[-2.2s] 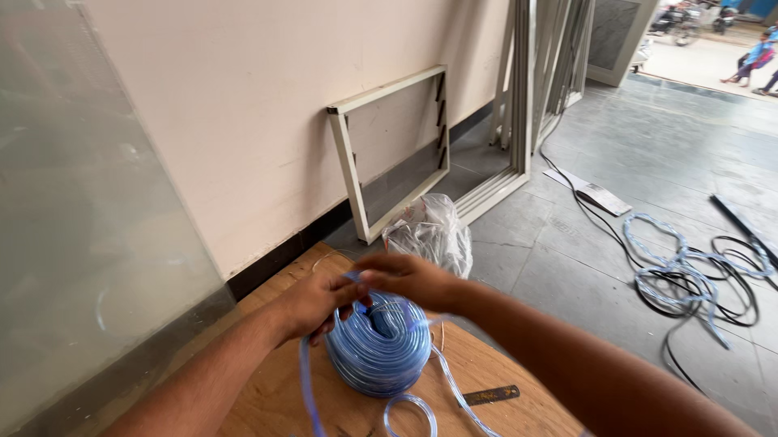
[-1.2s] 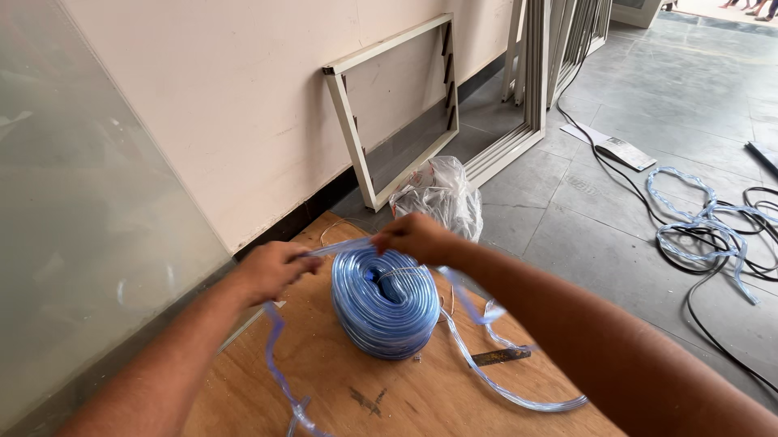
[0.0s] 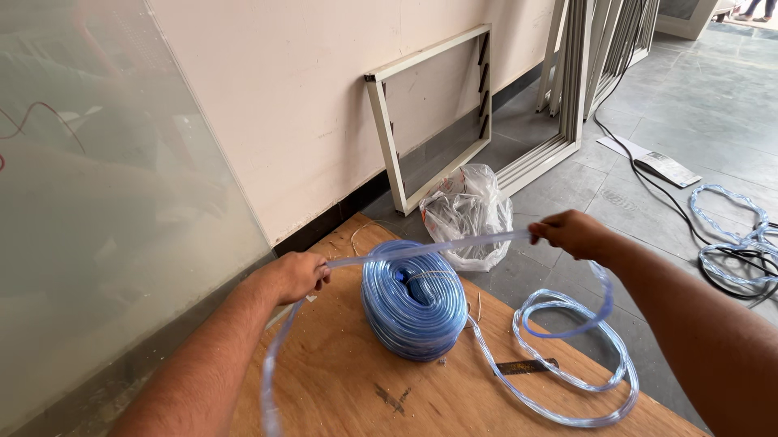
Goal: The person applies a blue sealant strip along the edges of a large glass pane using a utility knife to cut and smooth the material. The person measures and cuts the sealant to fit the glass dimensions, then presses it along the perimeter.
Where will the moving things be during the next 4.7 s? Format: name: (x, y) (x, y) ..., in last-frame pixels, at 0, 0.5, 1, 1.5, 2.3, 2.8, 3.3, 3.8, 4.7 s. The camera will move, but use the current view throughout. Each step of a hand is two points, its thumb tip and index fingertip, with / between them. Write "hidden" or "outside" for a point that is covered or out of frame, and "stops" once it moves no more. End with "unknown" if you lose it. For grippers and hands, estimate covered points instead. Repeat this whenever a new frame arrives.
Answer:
translucent blue sealant strip: (428, 248) (404, 283) (419, 267) (407, 263) (379, 247) (317, 199) outside outside outside
dark flat metal knife: (526, 367) (526, 367) (526, 367) (526, 367) (452, 234) (365, 78) hidden hidden hidden
large clear glass pane: (109, 194) (109, 194) (109, 194) (109, 194) (109, 194) (109, 194) (109, 194) (109, 194) outside
left hand: (325, 266)/(321, 283) (391, 283)/(389, 300) (344, 285)/(341, 299) (331, 279)/(326, 301) (322, 231)/(319, 243) (252, 157)/(256, 166) outside unknown
right hand: (531, 226)/(537, 245) (419, 286)/(411, 258) (498, 250)/(497, 257) (510, 331)/(502, 324) (525, 320)/(522, 310) (361, 149)/(365, 168) outside outside outside

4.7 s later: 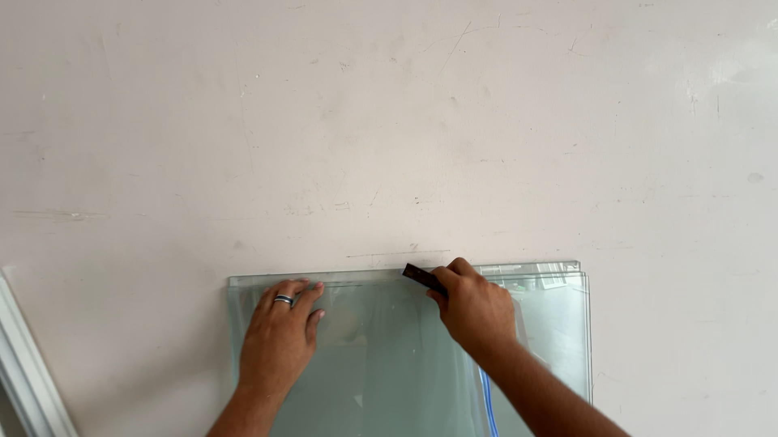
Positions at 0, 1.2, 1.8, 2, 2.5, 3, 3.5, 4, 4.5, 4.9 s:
translucent blue sealant strip: (486, 382) (485, 357) (477, 379) (482, 374) (479, 367) (478, 374) (480, 356) (468, 354) (461, 371) (478, 375)
dark flat metal knife: (433, 282) (424, 284) (416, 291) (418, 283) (422, 282) (417, 282) (419, 280) (411, 275) (404, 289) (417, 287)
large clear glass pane: (411, 358) (427, 354) (400, 355) (403, 360) (402, 367) (387, 366) (389, 360) (383, 401) (386, 417) (383, 399)
left hand: (321, 313)/(318, 288) (322, 317)/(309, 293) (316, 326)/(304, 294) (316, 322)/(306, 293) (319, 315)/(308, 288) (318, 315)/(305, 293) (318, 322)/(303, 289) (299, 318)/(274, 289) (276, 328)/(263, 309) (221, 339)/(198, 312)
right hand: (433, 294)/(439, 284) (436, 296)/(438, 283) (431, 295)/(434, 288) (430, 292)/(437, 286) (431, 291)/(432, 282) (449, 292)/(436, 287) (443, 286)/(436, 286) (420, 289)/(420, 278) (416, 305)/(414, 289) (421, 304)/(427, 292)

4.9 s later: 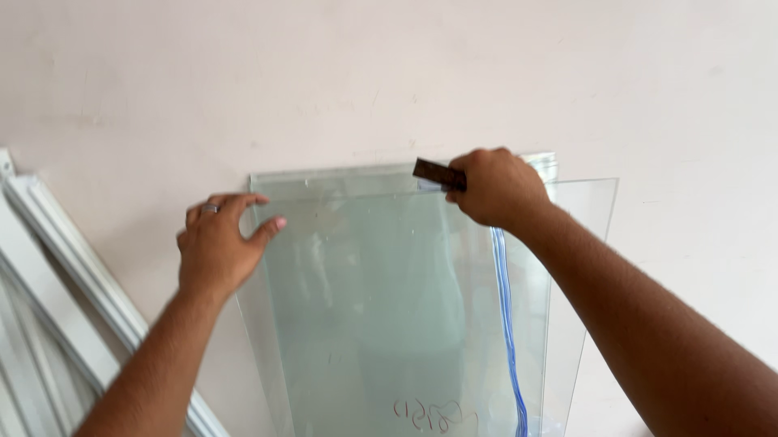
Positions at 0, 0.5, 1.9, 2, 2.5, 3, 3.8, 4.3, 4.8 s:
translucent blue sealant strip: (502, 261) (377, 260) (309, 267) (306, 269) (304, 268) (298, 270) (358, 256) (364, 242) (363, 260)
dark flat metal knife: (449, 177) (322, 174) (230, 205) (228, 204) (218, 208) (221, 206) (324, 217) (299, 194) (288, 209)
large clear glass pane: (416, 313) (448, 303) (445, 296) (444, 295) (446, 294) (450, 294) (460, 300) (454, 304) (454, 304)
left hand: (283, 227)/(262, 207) (291, 236)/(247, 210) (261, 257)/(227, 222) (259, 257)/(224, 222) (258, 255)/(229, 219) (257, 258)/(230, 217) (251, 258)/(238, 223) (250, 260)/(231, 219) (254, 260)/(226, 204)
right hand: (452, 200)/(458, 192) (294, 206)/(324, 204) (248, 228)/(250, 210) (251, 223)/(254, 213) (246, 219)/(241, 208) (245, 233)/(256, 225) (285, 224)/(301, 251) (287, 218)/(301, 213) (290, 231)/(302, 226)

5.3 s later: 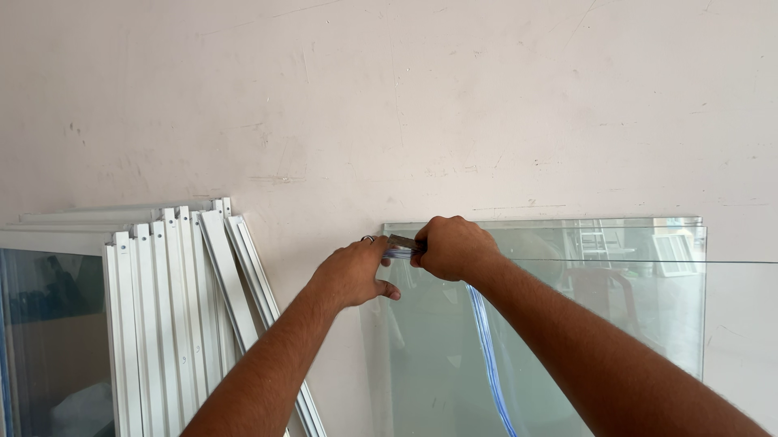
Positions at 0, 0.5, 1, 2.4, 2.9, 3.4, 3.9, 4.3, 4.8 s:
translucent blue sealant strip: (477, 299) (488, 279) (484, 290) (480, 294) (478, 279) (478, 281) (478, 285) (476, 284) (479, 241)
dark flat metal knife: (415, 244) (427, 234) (422, 243) (421, 244) (413, 235) (412, 238) (411, 239) (412, 240) (512, 212)
left hand: (399, 304)/(383, 257) (394, 311)/(379, 283) (403, 302)/(387, 250) (404, 306)/(390, 253) (406, 308)/(384, 279) (411, 304)/(389, 275) (358, 300)/(355, 230) (399, 302)/(389, 255) (403, 303)/(376, 282)
right hand: (416, 266)/(424, 261) (416, 260)/(427, 265) (418, 265)/(427, 259) (417, 267)/(426, 264) (415, 261)/(423, 254) (414, 265)/(421, 257) (415, 263)/(422, 257) (412, 266)/(421, 258) (490, 236)/(494, 241)

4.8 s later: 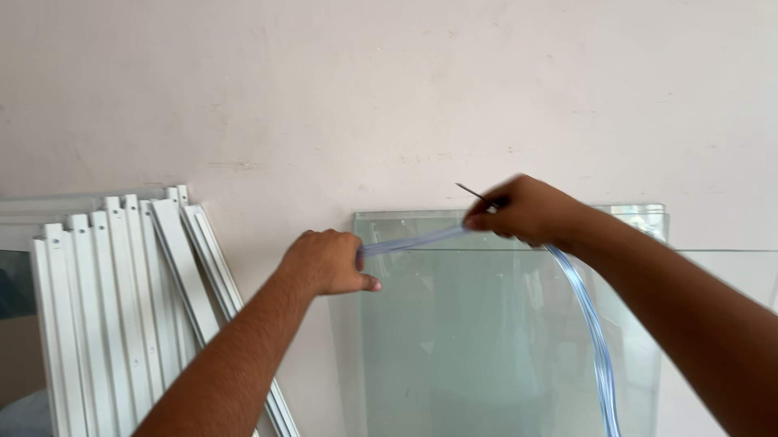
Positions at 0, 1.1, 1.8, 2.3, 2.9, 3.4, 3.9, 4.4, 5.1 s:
translucent blue sealant strip: (456, 231) (452, 239) (459, 242) (484, 259) (518, 210) (524, 233) (534, 241) (531, 238) (579, 263)
dark flat metal knife: (489, 202) (477, 214) (482, 221) (529, 257) (579, 170) (578, 204) (617, 225) (590, 207) (704, 281)
large clear glass pane: (547, 345) (534, 347) (537, 347) (515, 341) (511, 343) (517, 352) (498, 338) (487, 344) (494, 339)
left hand: (379, 296)/(351, 275) (431, 298)/(403, 249) (439, 299)/(404, 276) (457, 282)/(439, 237) (456, 285)/(422, 249) (502, 297)/(460, 246) (494, 293)/(464, 256) (501, 298)/(455, 273) (526, 290)/(493, 250)
right hand: (467, 226)/(471, 230) (461, 240)/(467, 242) (464, 242)/(474, 243) (489, 251)/(499, 274) (564, 190)/(567, 194) (562, 221)/(566, 227) (568, 231)/(580, 250) (567, 225)/(578, 226) (643, 273)/(636, 287)

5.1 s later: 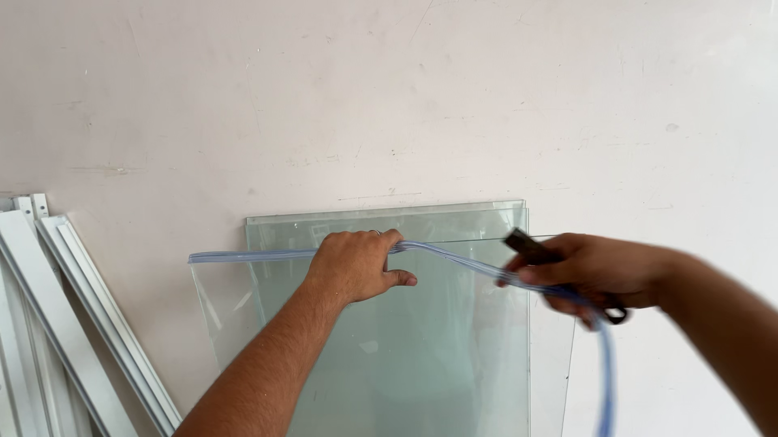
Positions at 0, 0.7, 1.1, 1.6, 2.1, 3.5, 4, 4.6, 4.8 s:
translucent blue sealant strip: (462, 261) (478, 233) (483, 231) (488, 233) (515, 233) (555, 230) (576, 227) (584, 238) (581, 236)
dark flat metal knife: (557, 271) (542, 203) (571, 205) (573, 202) (595, 215) (620, 209) (620, 216) (624, 225) (622, 238)
large clear glass pane: (391, 342) (390, 346) (382, 339) (374, 334) (376, 326) (366, 312) (371, 307) stops
left hand: (418, 291)/(390, 253) (452, 296)/(419, 252) (444, 288)/(417, 255) (447, 290)/(409, 264) (489, 281)/(458, 239) (537, 284)/(494, 263) (583, 277)/(543, 246) (583, 274)/(550, 247) (581, 270)/(550, 239)
right hand: (508, 267)/(508, 280) (517, 225)/(528, 231) (526, 212)/(533, 231) (549, 227)/(554, 228) (556, 229)/(578, 246) (592, 228)/(592, 226) (597, 230)/(594, 231) (599, 239)/(594, 236) (599, 242)/(592, 241)

